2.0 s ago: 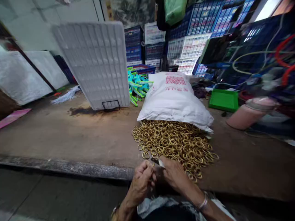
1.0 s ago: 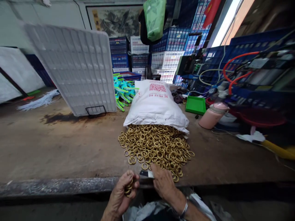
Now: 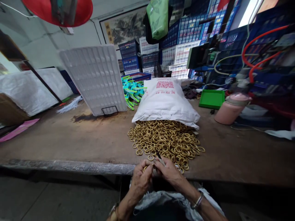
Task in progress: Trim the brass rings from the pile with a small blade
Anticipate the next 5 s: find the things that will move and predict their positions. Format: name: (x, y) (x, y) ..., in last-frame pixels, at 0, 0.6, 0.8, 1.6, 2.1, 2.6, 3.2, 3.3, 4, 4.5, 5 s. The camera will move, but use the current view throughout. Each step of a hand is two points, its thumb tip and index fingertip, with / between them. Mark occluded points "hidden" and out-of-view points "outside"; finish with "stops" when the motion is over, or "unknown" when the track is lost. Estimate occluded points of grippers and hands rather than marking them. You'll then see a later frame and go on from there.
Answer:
small blade with white handle: (161, 160) (160, 161) (163, 164) (160, 173) (177, 172) (169, 163) (174, 162) (180, 160) (177, 162) stops
bunch of brass rings: (145, 169) (149, 181) (148, 181) (148, 187) (150, 192) hidden hidden hidden hidden hidden hidden
brass ring: (153, 163) (153, 167) (153, 167) (159, 182) hidden hidden hidden hidden hidden hidden hidden
left hand: (153, 165)/(154, 170) (150, 166)/(153, 173) (150, 166)/(151, 173) (157, 183)/(157, 192) (153, 182)/(152, 183) unknown
right hand: (154, 160)/(156, 167) (154, 162)/(155, 169) (157, 164)/(156, 169) (167, 176)/(160, 173) (182, 174)/(178, 164) (176, 166)/(171, 156) (178, 165)/(175, 162) (176, 159)/(176, 162) (170, 158)/(171, 163) (169, 158)/(169, 164) (169, 159)/(168, 164)

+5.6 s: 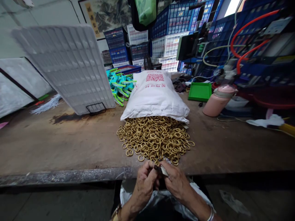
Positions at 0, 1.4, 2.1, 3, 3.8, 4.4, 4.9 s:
small blade with white handle: (162, 170) (159, 163) (165, 158) (160, 163) (154, 170) (159, 167) (159, 167)
bunch of brass rings: hidden hidden hidden hidden hidden (137, 184) (143, 181)
brass ring: (154, 168) (143, 177) hidden hidden hidden hidden hidden
brass ring: hidden hidden (155, 163) (150, 165) (144, 170) hidden hidden
left hand: (157, 167)/(157, 173) (147, 162)/(147, 165) (152, 160)/(152, 164) (149, 164)/(151, 174) (149, 167)/(149, 175) (139, 165)/(143, 169) (147, 167)/(149, 171)
right hand: (167, 174)/(160, 174) (164, 166)/(159, 162) (158, 157)/(159, 163) (152, 162)/(154, 168) (161, 174)/(153, 170) (164, 170)/(160, 165) (164, 169)/(161, 166)

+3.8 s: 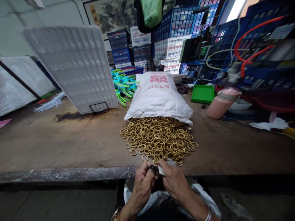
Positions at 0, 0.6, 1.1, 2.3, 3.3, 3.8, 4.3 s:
small blade with white handle: (159, 170) (163, 167) (163, 167) (166, 161) (162, 163) (198, 142) (195, 145)
bunch of brass rings: hidden (143, 183) (149, 180) hidden hidden (154, 180) (154, 176)
left hand: (155, 166)/(155, 174) (145, 164)/(148, 169) (152, 166)/(154, 170) (157, 164)/(159, 172) (159, 168)/(158, 177) (159, 164)/(160, 168) (159, 161)/(160, 166)
right hand: (166, 174)/(158, 170) (168, 170)/(165, 165) (168, 170)/(165, 167) (158, 160)/(159, 166) (173, 167)/(166, 164) (198, 144)/(198, 143) (192, 146)/(192, 147)

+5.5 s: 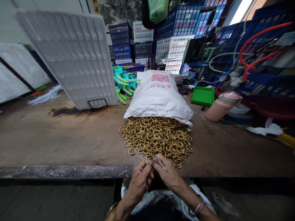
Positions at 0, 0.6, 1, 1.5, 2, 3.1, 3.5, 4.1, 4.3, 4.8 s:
small blade with white handle: (160, 163) (159, 167) (155, 168) (162, 162) (154, 162) (162, 156) (162, 158) (154, 164) (160, 157) (156, 165)
brass ring: (153, 162) (151, 163) (147, 166) (139, 162) hidden hidden hidden hidden hidden hidden
brass ring: hidden hidden hidden hidden hidden (154, 161) (152, 162) (147, 162) (146, 167) hidden
left hand: (150, 163)/(152, 172) (150, 163)/(150, 169) (151, 164)/(149, 171) (137, 160)/(139, 168) (137, 161)/(139, 163) (153, 159)/(152, 164) (151, 160)/(151, 166) (150, 161)/(149, 167) (145, 163)/(145, 169) (137, 161)/(138, 162)
right hand: (153, 160)/(157, 167) (158, 168)/(155, 170) (159, 170)/(154, 168) (168, 166)/(162, 161) (161, 165)/(156, 161) (155, 155)/(157, 162) (154, 156)/(154, 161) (160, 168)/(153, 165) (167, 163)/(161, 160) (163, 168)/(157, 163)

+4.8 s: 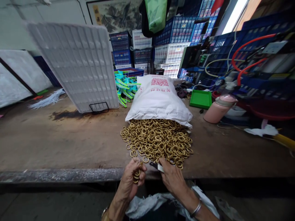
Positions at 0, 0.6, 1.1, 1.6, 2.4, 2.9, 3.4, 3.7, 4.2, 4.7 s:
small blade with white handle: (158, 166) (164, 163) (162, 159) (163, 158) (162, 159) (159, 168) (156, 167) (163, 163) (155, 170) (163, 162)
bunch of brass rings: (136, 176) (144, 174) (144, 166) (145, 170) hidden hidden hidden hidden (134, 174) (142, 173)
brass ring: hidden (156, 164) (153, 161) (154, 163) (153, 165) (152, 164) (149, 167) (145, 169) hidden hidden
left hand: (140, 162)/(141, 163) (147, 161)/(147, 160) (154, 161)/(153, 165) (154, 163)/(154, 166) (150, 164)/(152, 172) (150, 164)/(150, 170) (151, 166)/(150, 174) (142, 167)/(141, 175) (136, 162)/(138, 159) (145, 160)/(146, 160)
right hand: (165, 170)/(159, 165) (159, 160)/(158, 166) (155, 159)/(156, 165) (155, 160)/(159, 166) (153, 161)/(155, 166) (157, 169)/(155, 172) (160, 174)/(155, 172) (167, 170)/(162, 168) (165, 172)/(157, 168) (155, 161)/(158, 168)

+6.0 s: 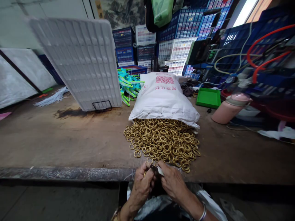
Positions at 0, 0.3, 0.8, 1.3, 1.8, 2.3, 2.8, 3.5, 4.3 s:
small blade with white handle: (158, 170) (155, 167) (147, 165) (158, 160) (159, 161) (159, 157) (158, 157) (152, 167) (137, 160)
bunch of brass rings: (145, 174) (140, 191) (132, 181) (137, 170) (139, 169) (140, 168) (140, 169) (140, 170) (142, 202)
brass ring: (151, 167) (146, 173) hidden hidden hidden hidden hidden hidden hidden
brass ring: (150, 161) (150, 161) (150, 160) (148, 165) (151, 166) (150, 162) (150, 160) (143, 163) hidden
left hand: (154, 167)/(153, 174) (144, 172)/(144, 180) (133, 167)/(136, 166) (146, 164)/(146, 164) (149, 163)/(149, 167) (149, 161)/(150, 166) (150, 162)/(151, 168) (148, 163)/(148, 168) (144, 186)/(147, 193)
right hand: (166, 178)/(156, 170) (163, 171)/(157, 168) (158, 167)/(151, 163) (152, 163)/(153, 167) (152, 163)/(154, 167) (152, 159)/(155, 166) (151, 159)/(154, 165) (160, 172)/(151, 167) (145, 163)/(139, 155)

